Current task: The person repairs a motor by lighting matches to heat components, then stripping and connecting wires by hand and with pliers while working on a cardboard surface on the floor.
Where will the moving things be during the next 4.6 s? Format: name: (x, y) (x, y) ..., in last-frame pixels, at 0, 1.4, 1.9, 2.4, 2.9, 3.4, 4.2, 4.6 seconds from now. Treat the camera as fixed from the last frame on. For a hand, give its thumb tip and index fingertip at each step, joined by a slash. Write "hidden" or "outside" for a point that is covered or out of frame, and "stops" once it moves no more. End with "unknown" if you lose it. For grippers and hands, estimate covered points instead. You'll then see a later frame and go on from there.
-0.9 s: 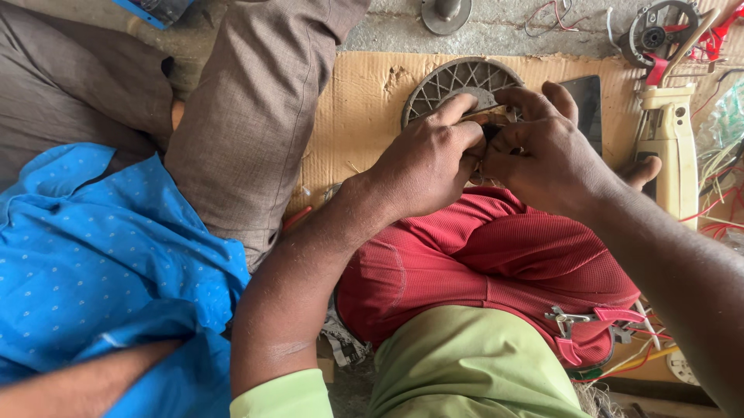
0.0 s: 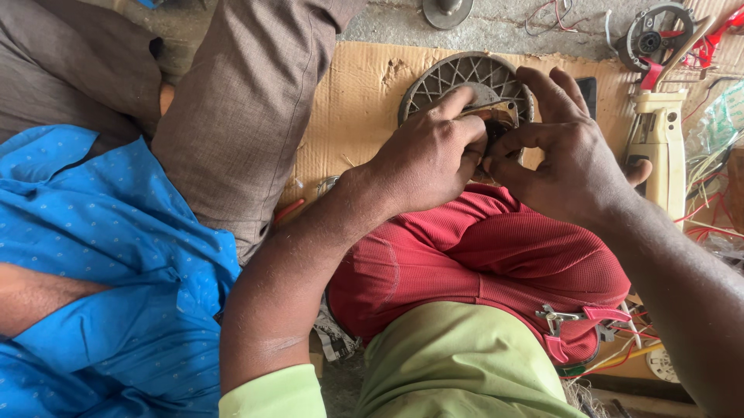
right hand: (503, 170)/(494, 152) (504, 168)/(492, 153) (494, 168)/(487, 160) (519, 161)/(505, 141) (503, 170)/(490, 154) (495, 172)/(490, 158) (514, 161)/(498, 144) (503, 162)/(496, 148)

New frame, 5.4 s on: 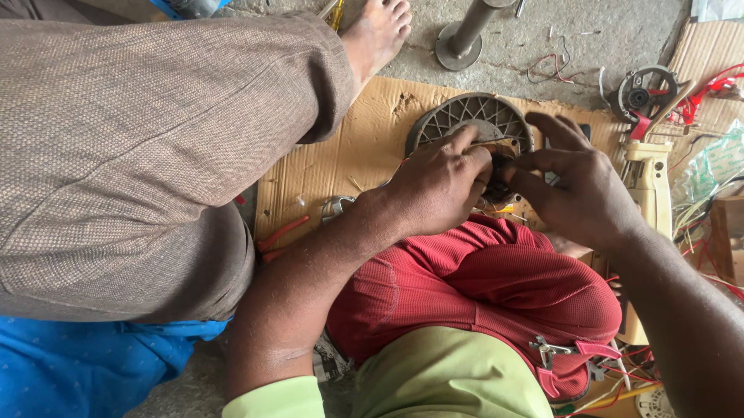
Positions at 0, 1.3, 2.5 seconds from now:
right hand: (513, 184)/(506, 168) (509, 201)/(500, 184) (494, 199)/(488, 184)

